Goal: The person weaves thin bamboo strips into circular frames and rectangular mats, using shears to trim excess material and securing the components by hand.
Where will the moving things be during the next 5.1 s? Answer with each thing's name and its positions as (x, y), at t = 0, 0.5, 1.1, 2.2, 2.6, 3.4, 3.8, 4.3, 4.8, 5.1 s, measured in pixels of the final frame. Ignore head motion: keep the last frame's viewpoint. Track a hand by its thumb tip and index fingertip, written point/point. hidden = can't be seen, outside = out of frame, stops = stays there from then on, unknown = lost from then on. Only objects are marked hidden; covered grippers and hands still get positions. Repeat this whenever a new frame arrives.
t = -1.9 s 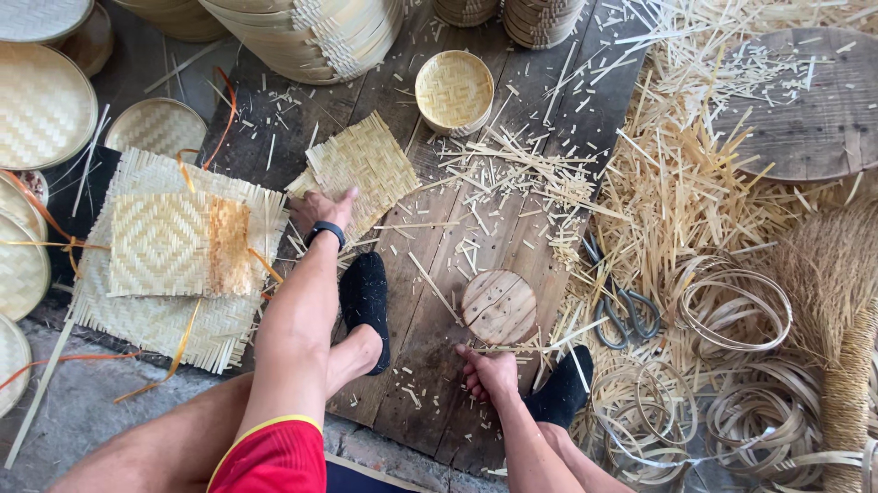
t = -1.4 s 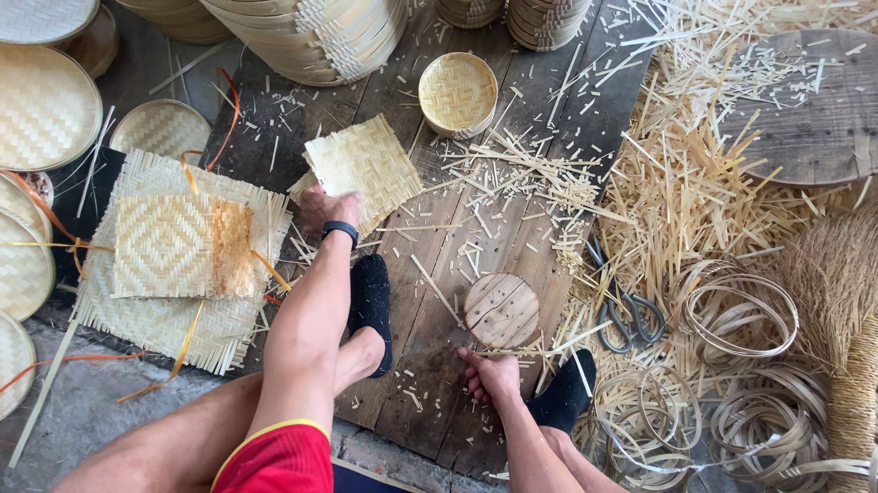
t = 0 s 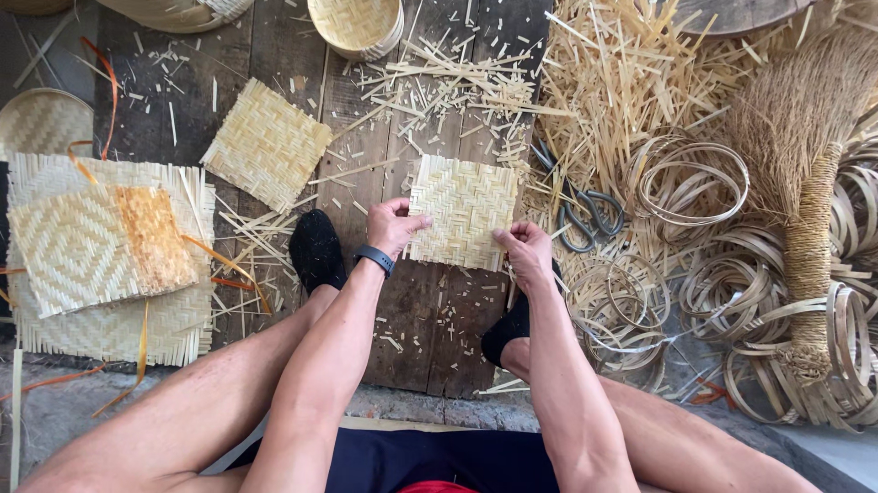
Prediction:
square woven bamboo mat: (462, 212) (464, 208) (489, 206) (461, 218) (462, 216) (473, 230) stops
thin bamboo ring: (693, 183) (693, 183) (693, 183) (707, 196) (708, 180) (711, 136) (544, 166) (498, 184) (524, 273) (507, 305)
left hand: (429, 219)/(423, 208) (431, 217)/(420, 210) (454, 241)/(451, 232) (437, 225)/(419, 205) (441, 227)/(408, 197) (460, 177)/(439, 156) (495, 197)/(512, 183) (512, 234)/(504, 213) (502, 227)/(496, 209) (466, 166)/(486, 237)
right hand: (494, 230)/(505, 230) (466, 247)/(472, 221) (465, 253)/(467, 225) (732, 227)/(730, 229) (701, 206)/(701, 200) (702, 178)/(699, 174) (602, 195)/(622, 162) (536, 210)/(542, 191) (531, 209)/(545, 196) (503, 247)/(498, 227)

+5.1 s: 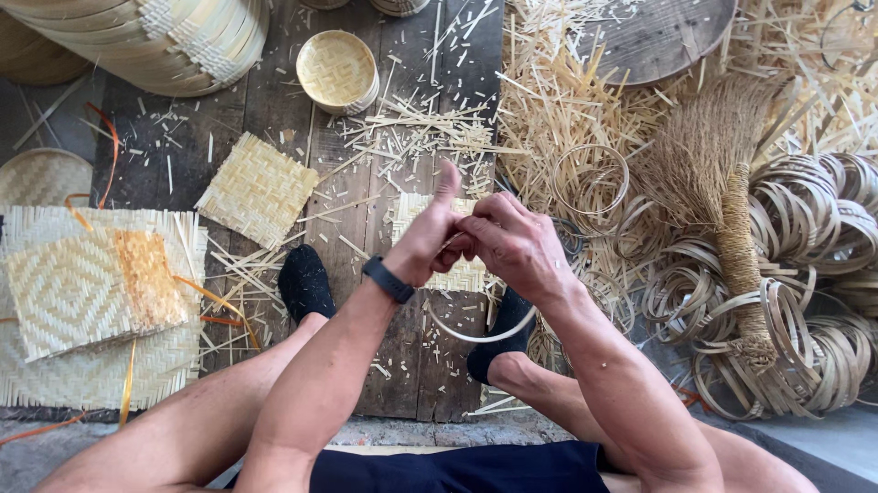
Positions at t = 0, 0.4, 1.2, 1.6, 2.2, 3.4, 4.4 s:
thin bamboo ring: (480, 288) (487, 294) (449, 236) (452, 250) (455, 248) (434, 235) (441, 233)
left hand: (435, 172)/(457, 234) (433, 196)/(449, 244) (413, 193)/(413, 213) (421, 205)/(410, 227) (412, 218)/(410, 239) (400, 233)/(395, 226) (403, 231)/(397, 224)
right hand: (472, 239)/(466, 220) (461, 241)/(457, 231) (509, 199)/(486, 224) (498, 210)/(509, 247) (507, 227)/(497, 249) (471, 236)/(477, 230) (477, 233)/(482, 230)

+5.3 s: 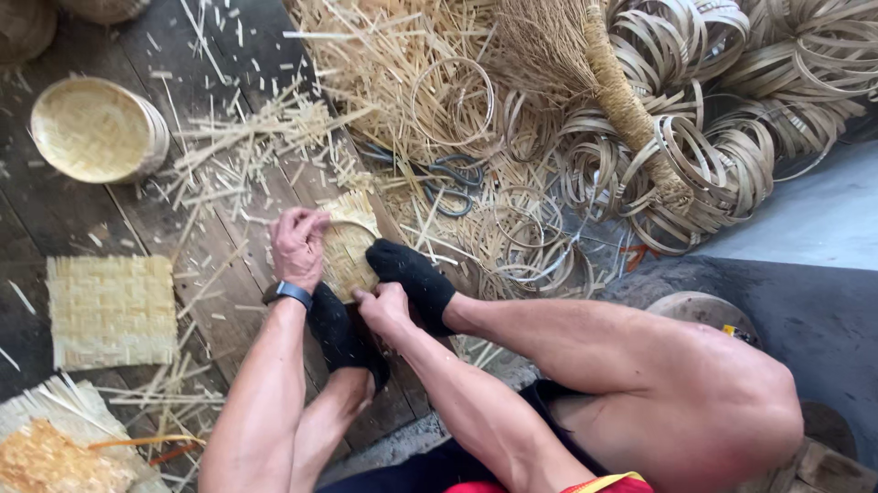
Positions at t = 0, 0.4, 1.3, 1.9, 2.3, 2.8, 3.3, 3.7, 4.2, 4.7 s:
square woven bamboo mat: (346, 246) (344, 231) (342, 256) (331, 258) (341, 245) (349, 234) (369, 216) (329, 220) stops
thin bamboo ring: (343, 257) (342, 248) (339, 252) (333, 256) (341, 246) (345, 238) (357, 235) (326, 237) stops
round wooden mold: hidden hidden hidden hidden hidden (335, 239) (356, 236) (328, 238) (329, 237) (336, 238)
metal shears: (436, 175) (436, 175) (436, 175) (436, 175) (436, 175) (436, 175) (442, 194) (437, 214) (411, 229) (398, 213)
left hand: (327, 221)/(326, 212) (324, 209)/(324, 205) (310, 199)/(288, 197) (292, 257)/(289, 256) (327, 227)/(302, 206) (357, 284)/(360, 271) (379, 239)/(339, 200) (358, 253)/(317, 212) (360, 235)/(291, 228) (364, 239)/(302, 223)
right hand: (355, 290)/(367, 302) (354, 259)/(362, 273) (299, 202)/(313, 206) (287, 224)/(317, 218) (323, 164)/(335, 158) (457, 201)/(458, 190) (459, 215)/(464, 199) (445, 232)/(465, 218) (418, 246)/(445, 220) (412, 219)/(431, 195)

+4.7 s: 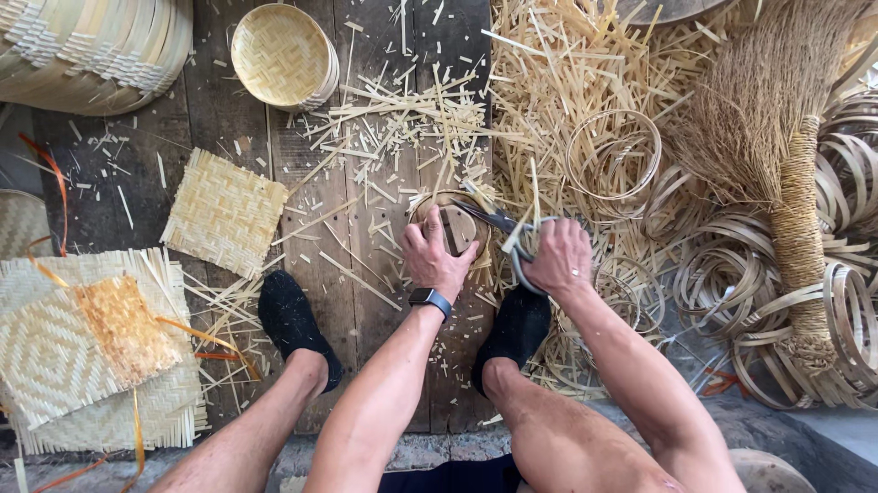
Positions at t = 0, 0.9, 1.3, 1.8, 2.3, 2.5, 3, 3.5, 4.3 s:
square woven bamboo mat: (453, 214) (457, 214) (452, 218) (458, 224) (460, 218) (457, 221) (449, 212) (452, 220) (451, 236)
left hand: (475, 243)/(431, 203) (474, 250)/(444, 205) (473, 259)/(460, 212) (451, 263)/(467, 220) (470, 256)/(454, 210) (475, 256)/(460, 212) (474, 252)/(441, 211) (466, 256)/(460, 213) (444, 268)/(463, 225)
right hand: (525, 246)/(556, 234) (531, 240)/(555, 221) (525, 241)/(555, 223) (534, 240)/(561, 222) (541, 237)/(563, 231) (531, 245)/(563, 230) (527, 249)/(559, 230) (522, 247)/(553, 229) (538, 247)/(560, 238)

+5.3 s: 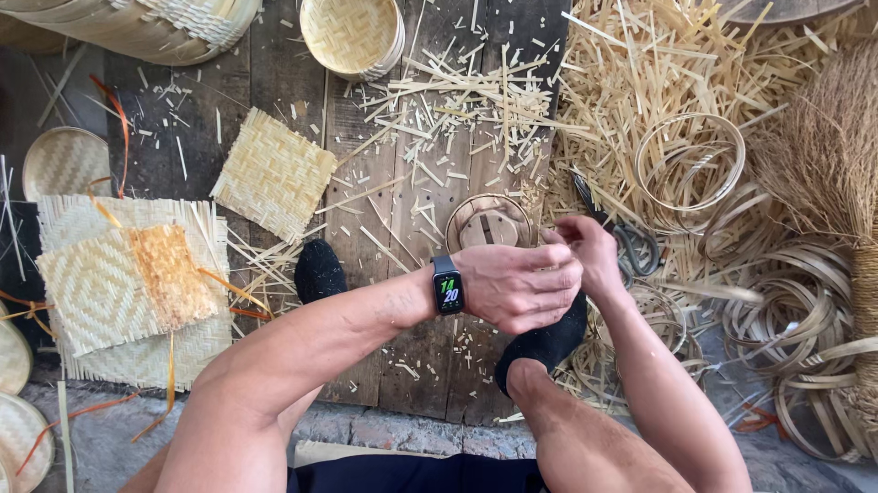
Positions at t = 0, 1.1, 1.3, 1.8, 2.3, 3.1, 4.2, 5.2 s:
square woven bamboo mat: (488, 219) (494, 243) (488, 257) (483, 253) (488, 239) (501, 218) (439, 187) (328, 21)
thin bamboo ring: (488, 230) (493, 239) (488, 249) (484, 246) (488, 236) (499, 223) (439, 187) (328, 21)
round wooden mold: (487, 230) (493, 243) (489, 245) (484, 244) (489, 237) (514, 240) (552, 259) (535, 270)
left hand: (544, 301)/(564, 289) (492, 202)/(491, 197) (470, 206)/(471, 203) (452, 255)/(457, 257) (465, 262)/(471, 258) (481, 222)/(483, 207) (448, 233)/(457, 216) (369, 81)/(361, 47)
right hand: (551, 239)/(563, 227) (525, 229)/(530, 229) (528, 250)/(527, 251) (520, 245)/(525, 253) (512, 258)/(519, 262) (491, 256)/(520, 222) (566, 266)/(563, 245) (555, 284)/(557, 255)

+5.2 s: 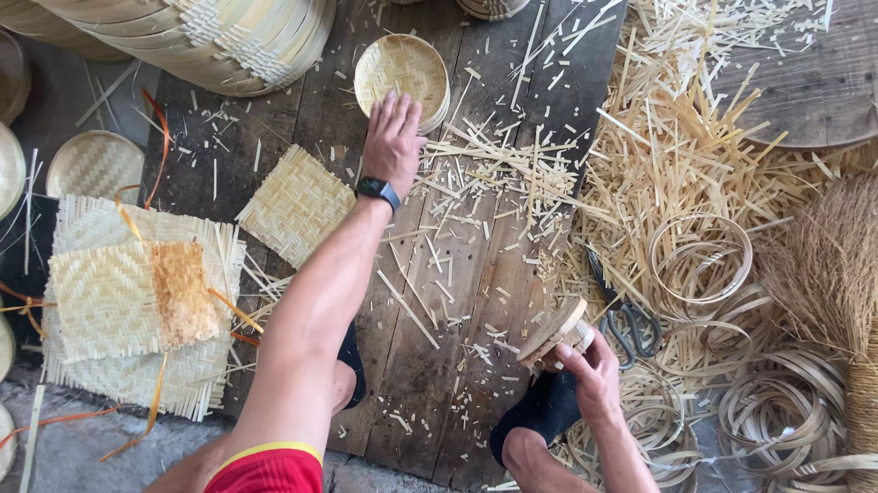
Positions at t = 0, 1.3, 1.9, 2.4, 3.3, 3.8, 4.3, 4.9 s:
round wooden mold: (557, 336) (471, 309) (471, 309) (471, 309) (471, 309) hidden hidden hidden
square woven bamboo mat: (295, 205) (269, 185) (497, 302) (492, 298) (509, 289) (489, 296) (495, 292) (531, 322)
thin bamboo ring: hidden hidden hidden hidden hidden hidden (711, 365) (683, 359)
left hand: (422, 133)/(422, 103) (282, 219)/(282, 216) (476, 349)/(479, 324) (454, 296)/(449, 286) (469, 317)/(460, 315) (454, 297)/(445, 285) (463, 295)/(429, 263) (620, 377)/(639, 348)
right hand: (565, 349)/(568, 321) (551, 324)/(538, 326) (524, 312)/(530, 305) (525, 311)/(540, 305) (487, 338)/(490, 318) (521, 332)/(532, 302) (721, 369)/(730, 372) (707, 412)/(696, 398)

